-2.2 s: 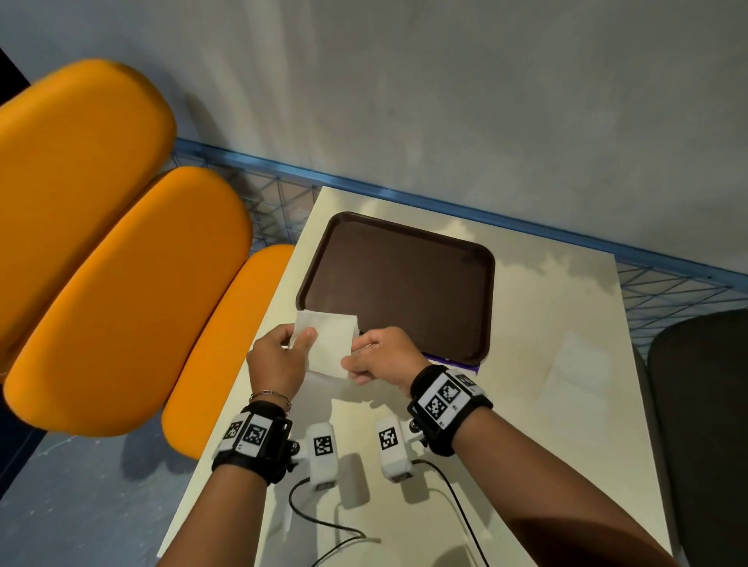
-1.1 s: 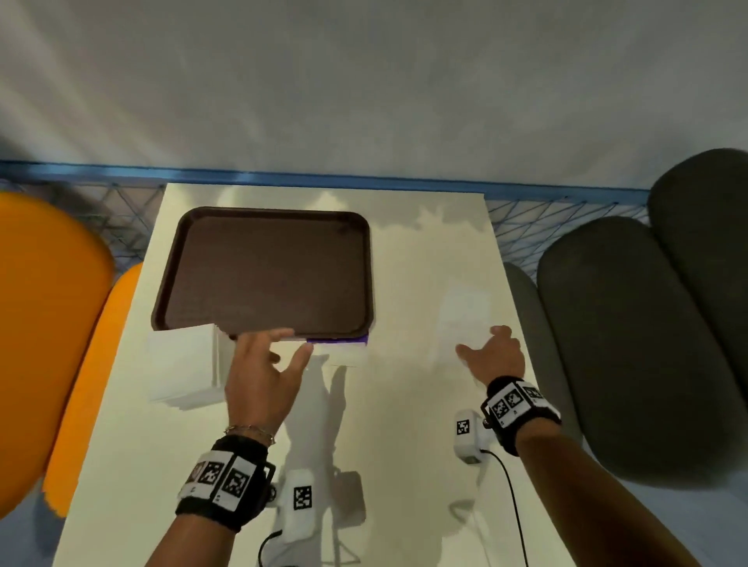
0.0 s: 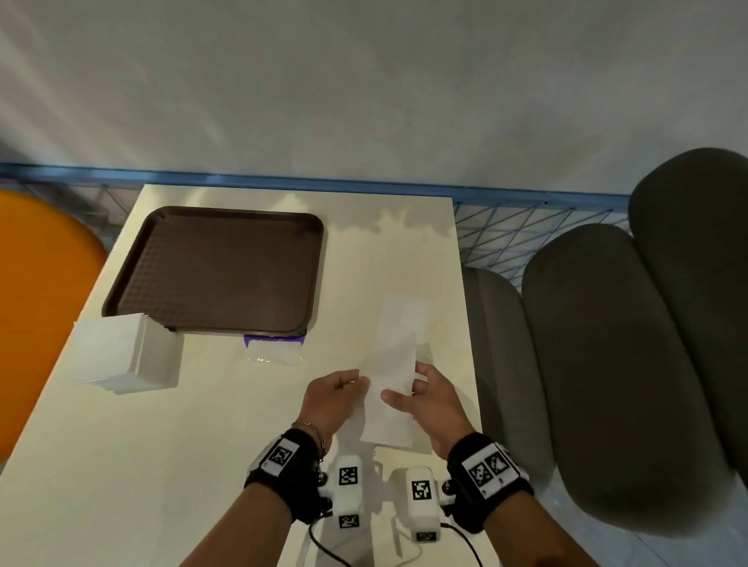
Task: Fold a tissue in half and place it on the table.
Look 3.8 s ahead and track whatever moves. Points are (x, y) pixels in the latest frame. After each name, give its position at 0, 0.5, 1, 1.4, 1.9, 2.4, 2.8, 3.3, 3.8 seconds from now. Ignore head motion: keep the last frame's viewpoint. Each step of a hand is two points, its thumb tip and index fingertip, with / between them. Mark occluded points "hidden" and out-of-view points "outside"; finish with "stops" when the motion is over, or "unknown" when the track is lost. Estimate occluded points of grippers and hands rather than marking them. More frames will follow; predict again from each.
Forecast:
white tissue: (390, 392) (362, 413) (312, 446) (245, 460) (177, 420) (206, 400) (165, 445) (171, 439) (164, 427)
left hand: (365, 378)/(366, 375) (329, 409)/(328, 384) (278, 431)/(268, 381) (195, 436)/(199, 397) (158, 484)/(149, 429) (195, 426)/(195, 412) (144, 425)/(151, 420) (135, 401)/(139, 381) (118, 383)/(130, 354)
right hand: (381, 395)/(402, 366) (374, 408)/(377, 398) (337, 431)/(344, 428) (300, 420)/(266, 421) (243, 377)/(207, 380) (242, 382)/(221, 381) (176, 426)/(179, 386) (182, 394)/(193, 391) (188, 383)/(183, 375)

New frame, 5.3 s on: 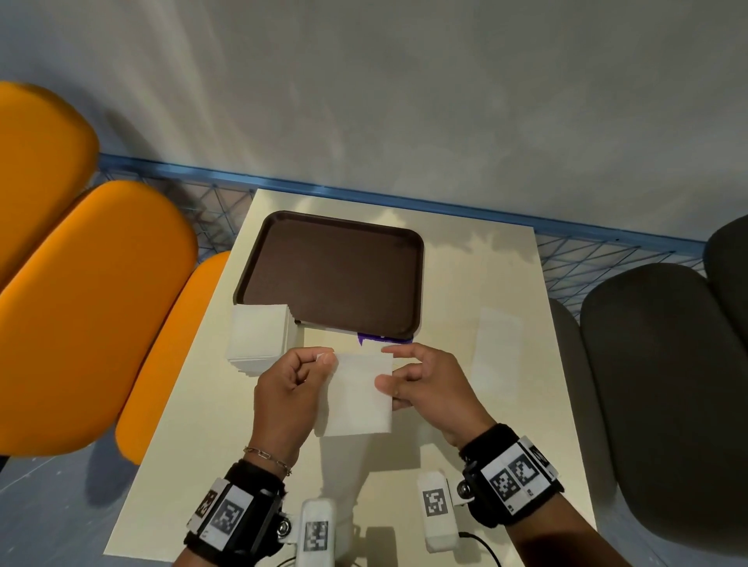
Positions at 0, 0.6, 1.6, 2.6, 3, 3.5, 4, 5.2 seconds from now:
white tissue: (356, 394) (317, 385) (255, 329) hidden hidden hidden hidden hidden
white tissue: (498, 353) (498, 353) (498, 353) (498, 353) (513, 351) (539, 425) (539, 446) (289, 497)
left hand: (324, 355)/(330, 357) (286, 349)/(289, 350) (237, 334)/(224, 324) (324, 339)/(314, 324) (444, 386)/(436, 375) (494, 402)/(490, 403) (459, 416)/(471, 414) (303, 434)/(306, 419)
right hand: (377, 379)/(383, 351) (335, 387)/(345, 356) (273, 350)/(285, 333) (481, 352)/(522, 351) (484, 375)/(511, 372) (509, 415)/(500, 397) (519, 417)/(511, 407) (328, 422)/(332, 416)

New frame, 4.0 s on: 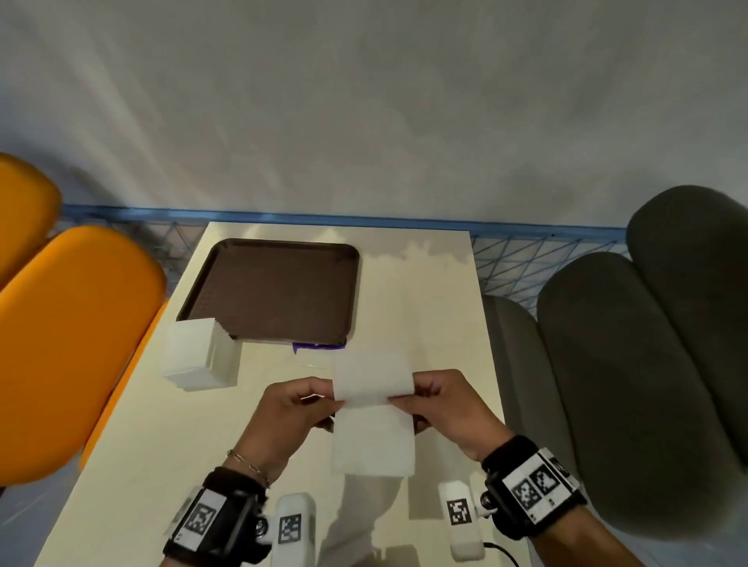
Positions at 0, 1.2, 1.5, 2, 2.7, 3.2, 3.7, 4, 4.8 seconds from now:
white tissue: (374, 413) (181, 437) (164, 421) (148, 410) (154, 405) (166, 410) (199, 418) (220, 416) (208, 407)
left hand: (337, 401)/(345, 398) (154, 415)/(162, 404) (114, 404)/(122, 394) (99, 395)/(108, 382) (99, 379)/(103, 338) (122, 372)/(116, 344) (158, 381)/(152, 357) (174, 387)/(164, 366) (167, 381)/(151, 363)
right hand: (393, 397)/(384, 388) (175, 403)/(181, 398) (163, 397)/(166, 394) (154, 382)/(159, 377) (160, 373)/(159, 370) (184, 369)/(192, 350) (193, 393)/(215, 359) (231, 389)/(244, 364) (224, 416)/(227, 401)

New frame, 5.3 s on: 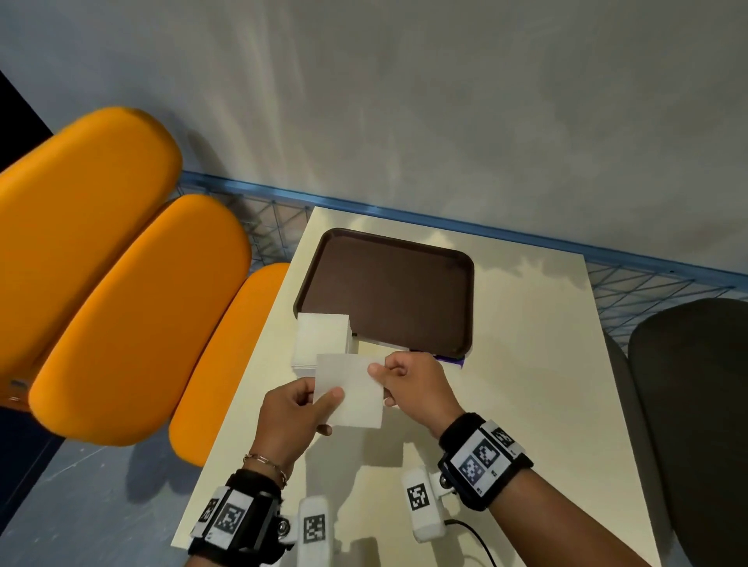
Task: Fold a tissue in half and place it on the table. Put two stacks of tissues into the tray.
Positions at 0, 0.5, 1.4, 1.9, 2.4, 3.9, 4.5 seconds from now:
white tissue: (349, 390) (320, 341) (323, 341) hidden hidden hidden hidden
stack of white tissues: (321, 337) hidden hidden (324, 344) (321, 348) (373, 334) (457, 278)
left hand: (337, 391)/(338, 384) (309, 344)/(307, 346) (307, 340)/(299, 335) (317, 345)/(295, 336) (315, 354)/(299, 343) (369, 335)/(369, 325) (452, 267)/(437, 280)
right hand: (373, 364)/(382, 383) (337, 344)/(344, 337) (343, 350)/(349, 342) (333, 351)/(342, 345) (325, 358)/(337, 350) (381, 342)/(385, 326) (466, 280)/(468, 274)

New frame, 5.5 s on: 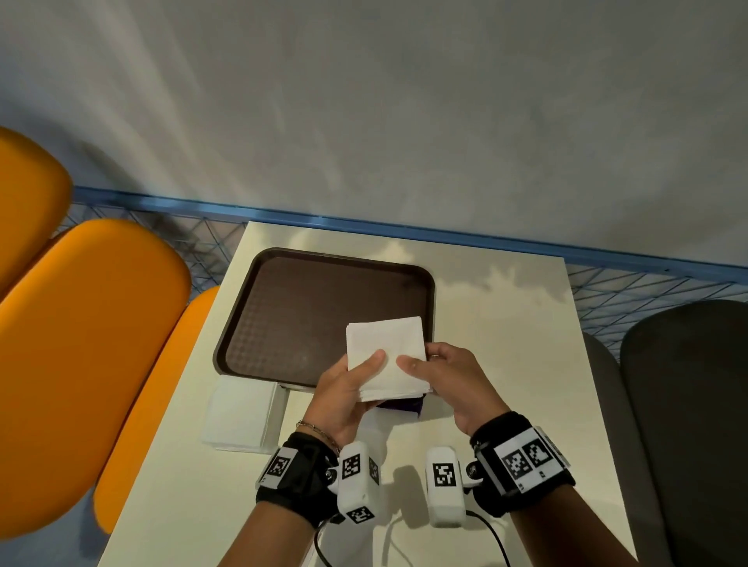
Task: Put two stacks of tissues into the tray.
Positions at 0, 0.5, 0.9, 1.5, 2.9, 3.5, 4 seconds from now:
stack of white tissues: (387, 358) (395, 362) (398, 366) stops
stack of white tissues: (243, 414) (243, 414) (243, 414) (243, 414) (247, 424) (263, 406) (333, 353)
left hand: (384, 356)/(386, 348) (388, 363)/(381, 354) (382, 363)/(370, 361) (239, 396)/(194, 395) (253, 432)/(233, 411) (266, 404)/(270, 393) (338, 345)/(339, 344)
right hand: (399, 357)/(407, 347) (403, 369)/(421, 350) (398, 375)/(411, 372) (284, 416)/(316, 395) (261, 436)/(283, 414) (267, 413)/(293, 385) (352, 358)/(357, 354)

